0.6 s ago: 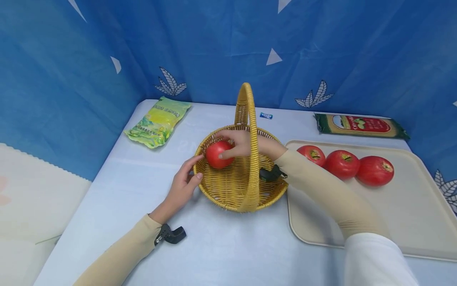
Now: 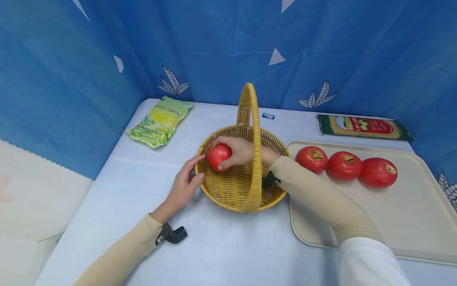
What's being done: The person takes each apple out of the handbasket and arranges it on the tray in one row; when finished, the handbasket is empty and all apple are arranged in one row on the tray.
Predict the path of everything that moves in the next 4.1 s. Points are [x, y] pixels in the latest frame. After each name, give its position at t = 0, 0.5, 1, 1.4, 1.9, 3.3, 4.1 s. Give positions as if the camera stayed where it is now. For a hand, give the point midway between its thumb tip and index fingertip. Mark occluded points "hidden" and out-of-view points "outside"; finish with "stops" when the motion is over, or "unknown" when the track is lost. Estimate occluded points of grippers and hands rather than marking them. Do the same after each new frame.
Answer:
red apple: hidden hidden [220, 157] [221, 158] [250, 143] [408, 153] [429, 172]

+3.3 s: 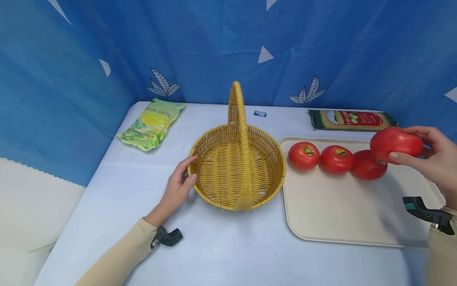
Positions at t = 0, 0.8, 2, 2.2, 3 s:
red apple: [396, 145] [418, 163] [405, 167] stops
right hand: [399, 139] [428, 157] [412, 166] [412, 165] [421, 162]

